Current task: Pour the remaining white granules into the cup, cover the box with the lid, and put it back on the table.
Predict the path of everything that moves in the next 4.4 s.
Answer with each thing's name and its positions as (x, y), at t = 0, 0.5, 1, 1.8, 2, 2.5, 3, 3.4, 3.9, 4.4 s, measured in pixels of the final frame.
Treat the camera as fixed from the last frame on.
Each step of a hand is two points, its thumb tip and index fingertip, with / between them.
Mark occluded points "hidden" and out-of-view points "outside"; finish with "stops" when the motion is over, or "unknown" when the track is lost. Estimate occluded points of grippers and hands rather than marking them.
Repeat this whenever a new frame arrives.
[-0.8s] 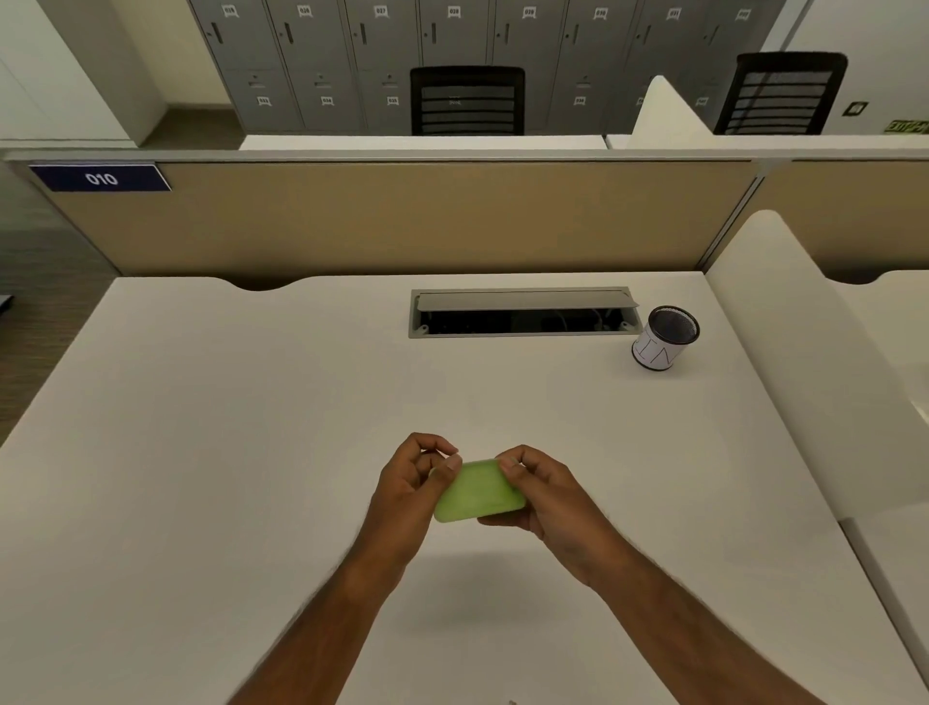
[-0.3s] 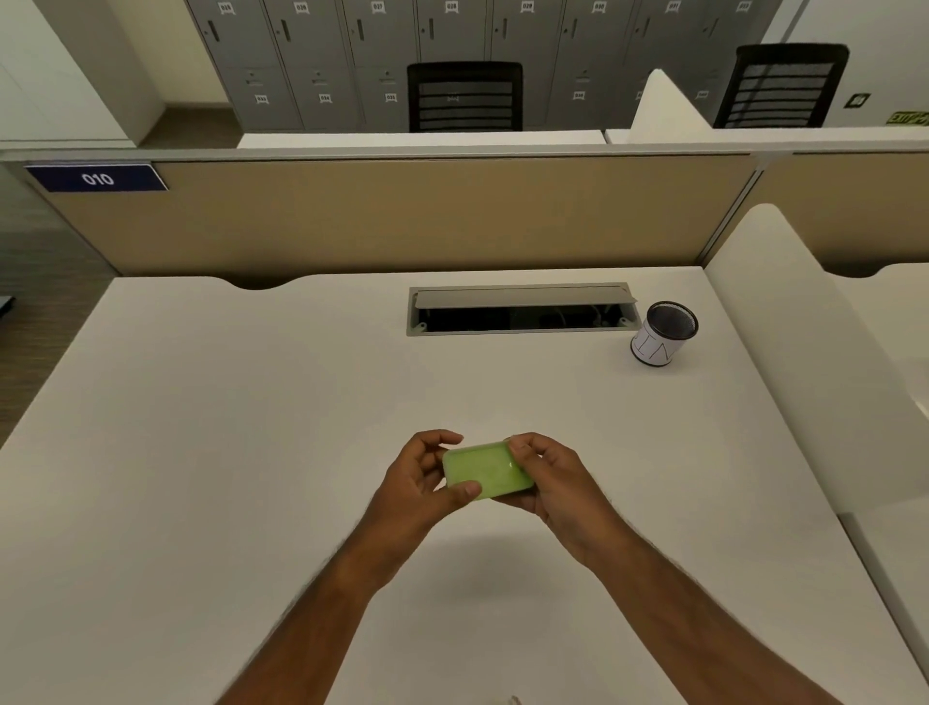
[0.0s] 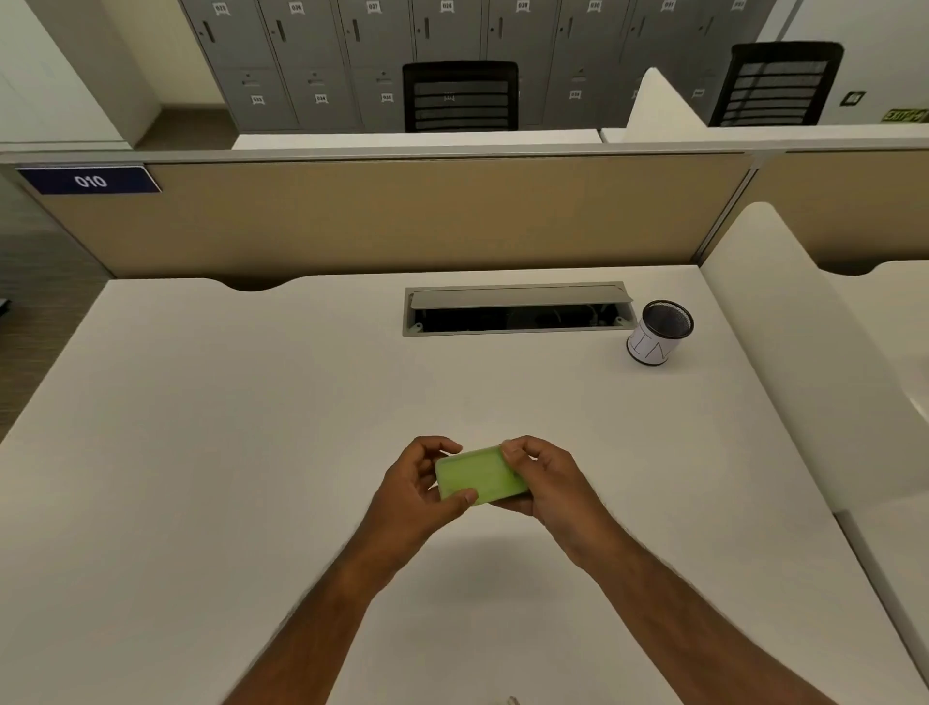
small green plastic hole punch box: (480, 475) (468, 478) (492, 490) (492, 497) (491, 503) (497, 492) stops
left hand: (476, 493)/(459, 449) (488, 500)/(459, 455) (465, 465)/(475, 475) (482, 507)/(476, 462) (483, 521)/(481, 484) (485, 509)/(487, 480) (484, 500)/(485, 462) (468, 509)/(488, 477) (464, 505)/(469, 464) (440, 506)/(421, 465)
right hand: (505, 443)/(491, 460) (491, 486)/(485, 468) (512, 447)/(517, 479) (507, 507)/(498, 464) (506, 519)/(495, 478) (510, 506)/(501, 478) (515, 492)/(508, 470) (529, 501)/(512, 482) (538, 509)/(526, 475) (545, 506)/(554, 465)

